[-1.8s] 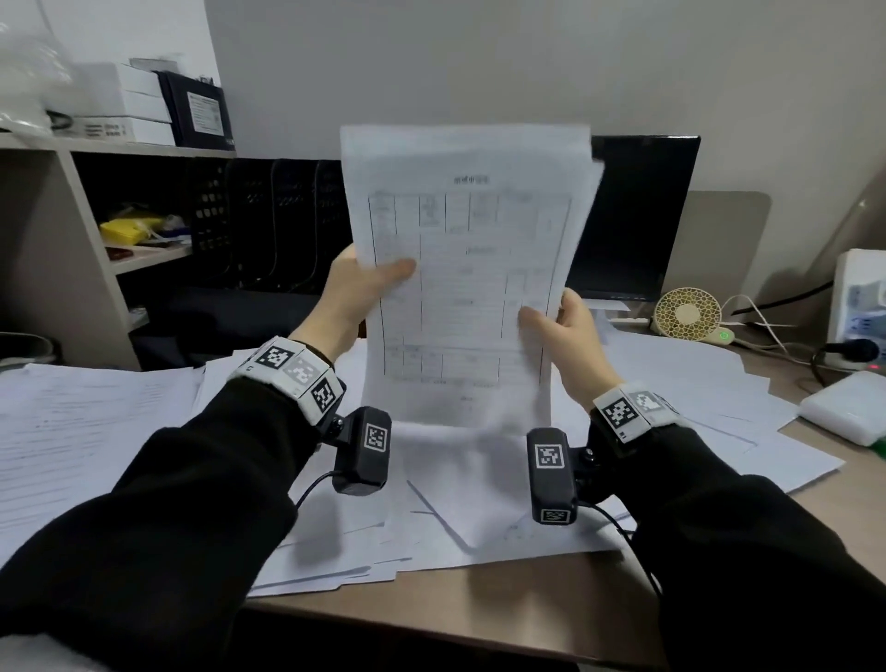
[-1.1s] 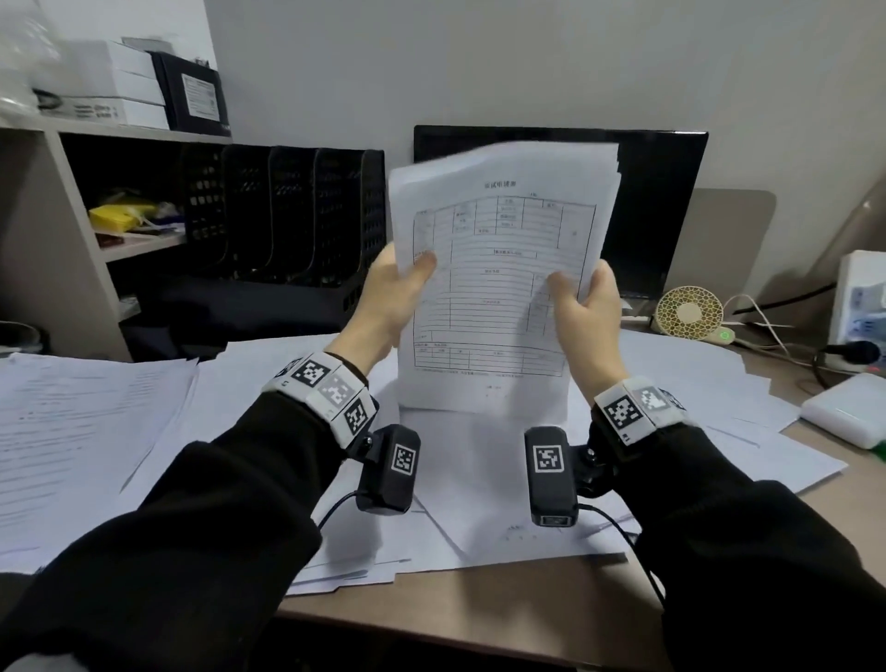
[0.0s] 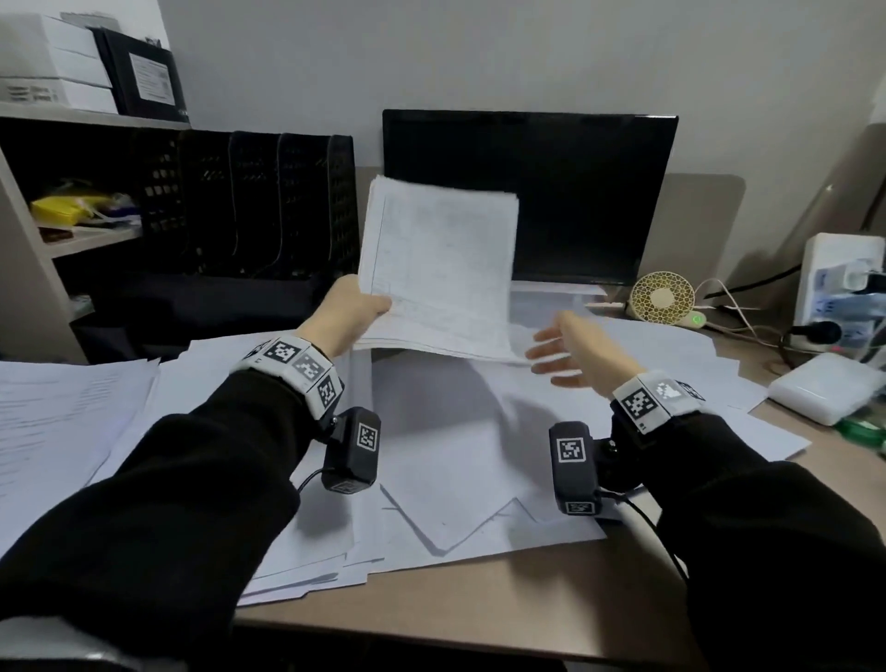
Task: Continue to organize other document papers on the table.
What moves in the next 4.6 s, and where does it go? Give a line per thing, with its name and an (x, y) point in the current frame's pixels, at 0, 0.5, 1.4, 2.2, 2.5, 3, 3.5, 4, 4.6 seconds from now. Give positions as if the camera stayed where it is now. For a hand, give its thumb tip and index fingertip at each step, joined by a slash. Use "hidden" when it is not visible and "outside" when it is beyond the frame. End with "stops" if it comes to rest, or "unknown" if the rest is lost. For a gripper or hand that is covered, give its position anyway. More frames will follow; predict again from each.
stack of printed forms: (438, 274) (439, 352) (388, 348) stops
sheet with sparse printed text: (450, 450) (450, 450) (493, 468) (472, 387) (462, 304) (459, 262) (376, 187) (190, 167) outside
blank white sheet: hidden hidden hidden (538, 441) (514, 436) (540, 455) (554, 324) (407, 343) (187, 466)
left hand: (388, 308)/(394, 294) (425, 317)/(400, 295) (532, 485)/(509, 394) (449, 353)/(451, 353) (406, 239)/(414, 244) (368, 181)/(366, 190) (256, 178)/(258, 169) (70, 226)/(78, 190) outside
right hand: (549, 327)/(532, 341) (532, 399)/(527, 409) (513, 423)/(537, 426) (534, 326)/(525, 354) (536, 498)/(515, 438) (544, 444)/(553, 449) (601, 229)/(615, 250) (413, 221)/(426, 264) (55, 509)/(100, 516)

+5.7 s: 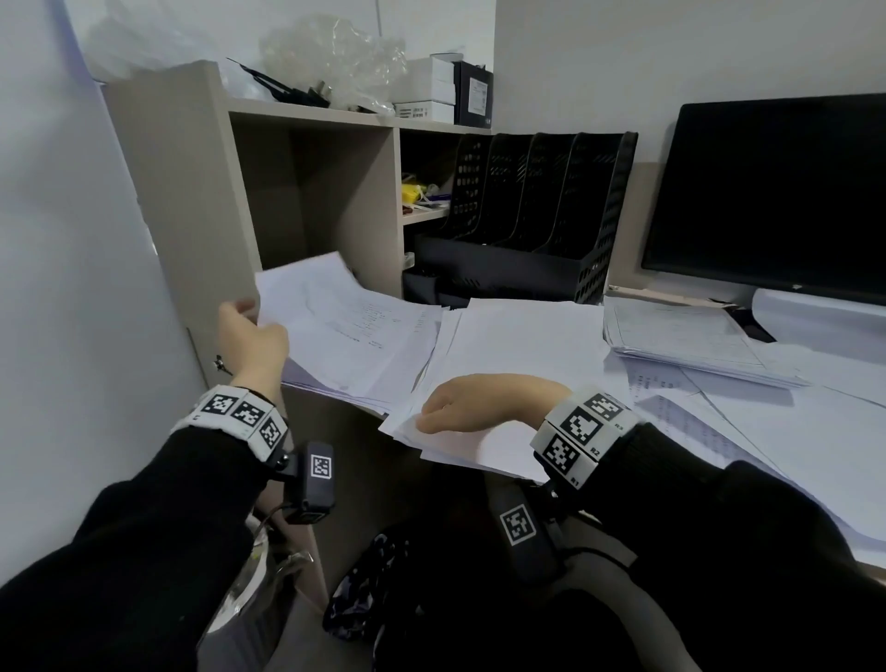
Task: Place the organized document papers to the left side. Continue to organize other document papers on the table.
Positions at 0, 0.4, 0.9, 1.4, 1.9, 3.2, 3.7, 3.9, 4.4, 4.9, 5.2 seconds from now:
sheet with sparse printed text: (339, 323) (341, 245) (394, 221) (360, 324) (363, 339) (516, 318) stops
blank white sheet: (519, 374) (543, 326) stops
printed form sheet: hidden hidden hidden hidden hidden (797, 433) (790, 328) (794, 323) (697, 196) (758, 191) (748, 311)
blank white sheet: hidden hidden hidden hidden hidden hidden (869, 475) (869, 475) (790, 424) (759, 449) (759, 449)
left hand: (268, 329)/(245, 304) (245, 183)/(253, 170) (322, 236)/(250, 184) (344, 355)/(352, 350) (357, 326)/(372, 325) (738, 435)/(748, 409) (724, 269)/(708, 271) (711, 231)/(706, 234) (588, 118)/(572, 120) (686, 226)/(710, 218) (673, 318)/(699, 328)
right hand: (420, 418)/(450, 434) (410, 279)/(458, 195) (449, 255)/(443, 266) (402, 331)/(406, 337) (441, 318)/(440, 324) (872, 444)/(854, 437) unknown

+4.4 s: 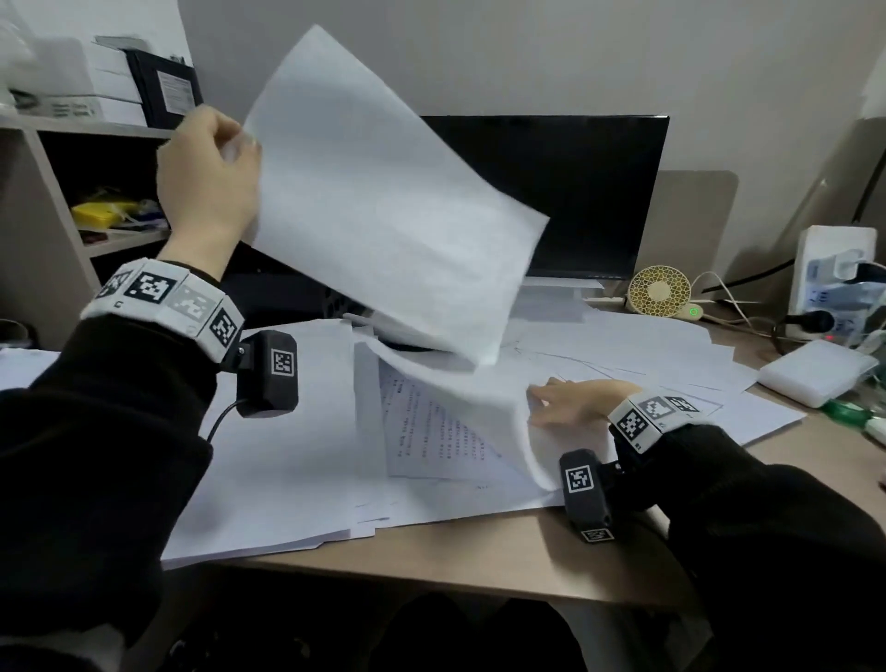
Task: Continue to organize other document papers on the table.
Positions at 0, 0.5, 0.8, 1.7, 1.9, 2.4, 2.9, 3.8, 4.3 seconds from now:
printed form sheet: (388, 208) (434, 201) (462, 305) (437, 318) (437, 319) (425, 322) stops
blank white sheet: (491, 402) (470, 433) (470, 433) (470, 433) (470, 433) (477, 454) (514, 418) (354, 257) (269, 422)
left hand: (244, 130)/(234, 132) (383, 238)/(402, 228) (405, 322)/(429, 326) (388, 327)/(397, 329) (410, 337)/(401, 341) (542, 513)/(553, 410) (485, 445)/(484, 428) (278, 235)/(267, 206) (182, 433)/(177, 404)
right hand: (529, 414)/(541, 411) (530, 417)/(537, 404) (530, 416)/(535, 399) (531, 422)/(535, 402) (530, 423)/(536, 401) (539, 421)/(540, 402) (556, 366)/(548, 389) (446, 295)/(453, 298) (427, 404)/(428, 403)

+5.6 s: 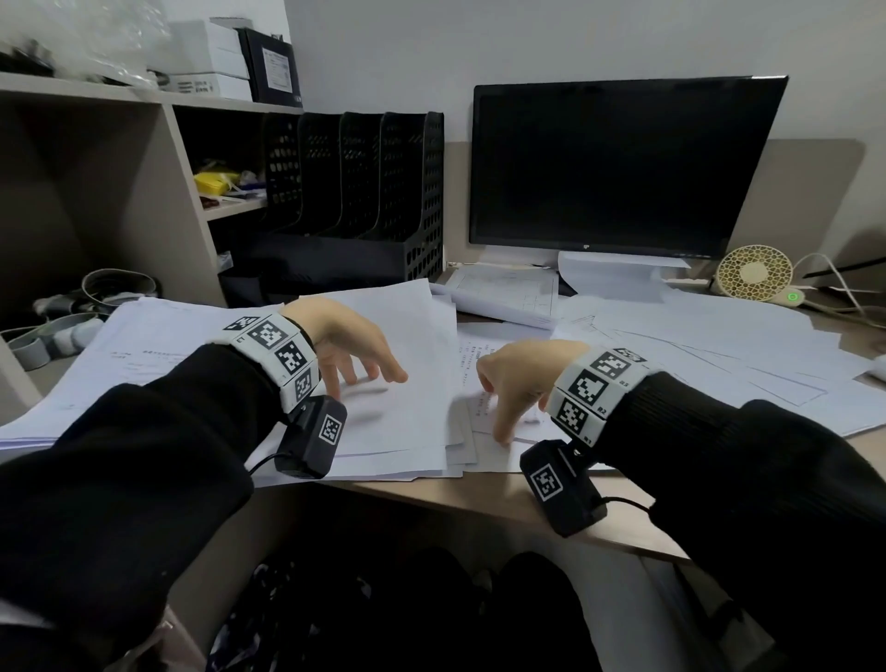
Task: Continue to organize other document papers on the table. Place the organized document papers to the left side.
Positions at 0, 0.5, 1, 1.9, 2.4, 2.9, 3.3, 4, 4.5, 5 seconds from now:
sheet with dense printed text: (512, 388) (511, 385) (525, 391) (562, 291) (347, 261) (212, 302) (172, 363) (167, 358) stops
printed form sheet: (505, 457) (505, 457) (505, 457) (505, 457) (505, 457) (505, 457) (505, 457) (505, 457) (505, 457) (543, 443)
left hand: (400, 383)/(385, 383) (407, 388)/(390, 383) (405, 389)/(393, 386) (405, 387)/(394, 384) (267, 191)/(330, 223) (106, 343)/(90, 327) (59, 406)/(19, 374) (139, 343)/(112, 314) (469, 402)/(465, 368) (516, 453)/(512, 389)
right hand: (503, 444)/(498, 398) (512, 432)/(520, 416) (542, 465)/(500, 397) (591, 217)/(588, 218) (489, 225)/(469, 222) (281, 294)/(284, 287) (242, 392)/(232, 390) (285, 340)/(273, 337) (515, 388)/(504, 374) (582, 434)/(570, 401)

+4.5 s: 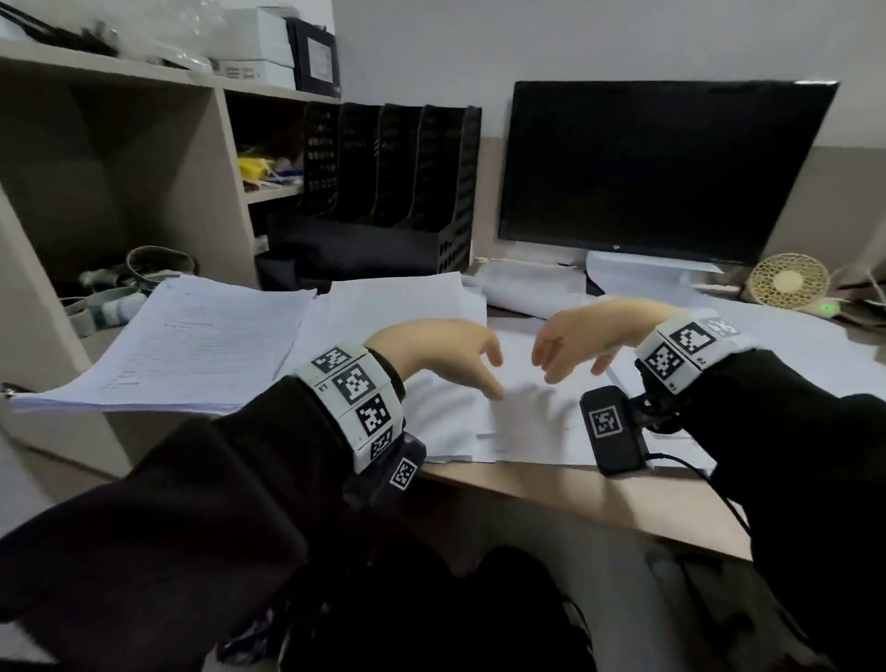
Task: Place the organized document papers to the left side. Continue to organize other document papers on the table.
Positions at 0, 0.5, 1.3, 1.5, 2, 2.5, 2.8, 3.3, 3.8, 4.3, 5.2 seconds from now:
printed form sheet: (533, 430) (585, 438) (557, 414) (574, 371) (640, 232) (659, 187) (614, 209) (623, 170) (516, 273) (537, 282) (537, 282)
blank white sheet: (523, 353) (523, 353) (523, 353) (523, 353) (523, 353) (523, 353) (523, 353) (523, 353) (523, 353) (523, 353) (558, 382)
left hand: (504, 389)/(499, 357) (548, 442)/(543, 381) (525, 402)/(527, 375) (518, 397)/(523, 379) (513, 348)/(533, 352) (519, 249)/(519, 250) (462, 199)/(454, 201) (544, 126)/(536, 146) (472, 254)/(469, 222) (530, 232)/(535, 227) (599, 405)/(578, 362)
right hand: (548, 380)/(536, 365) (613, 428)/(601, 396) (600, 420)/(596, 425) (617, 346)/(619, 349) (753, 166)/(740, 169) (874, 98)/(846, 98) (793, 158)/(781, 156) (713, 134)/(695, 134) (552, 283)/(537, 275) (617, 302)/(625, 314) (617, 356)/(640, 358)

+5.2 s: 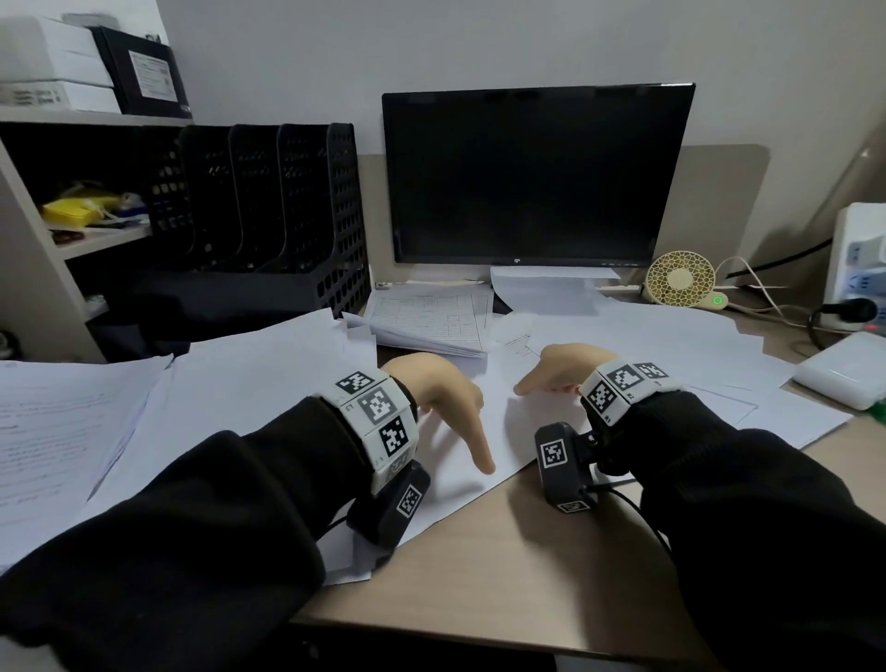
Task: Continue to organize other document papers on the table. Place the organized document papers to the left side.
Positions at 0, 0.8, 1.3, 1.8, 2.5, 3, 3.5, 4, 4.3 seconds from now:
blank white sheet: (450, 443) (462, 417) (377, 240) (232, 450) (235, 440) stops
blank white sheet: hidden (558, 432) (558, 432) (558, 432) (558, 432) (558, 432) (560, 411) (406, 286) (296, 302)
left hand: (495, 466)/(477, 406) (476, 404)/(473, 354) (293, 207)/(314, 189) (137, 416)/(166, 402) (304, 363)/(301, 349) (503, 398)/(487, 398) (503, 387)/(527, 385) (324, 245)/(352, 229) (203, 313)/(218, 286)
right hand: (519, 392)/(542, 393) (539, 276)/(534, 313) (461, 290)/(467, 305) (360, 409)/(363, 401) (402, 424)/(404, 411) (569, 413)/(588, 416) (572, 408)/(572, 417) (529, 382)/(543, 385) (524, 410)/(534, 404)

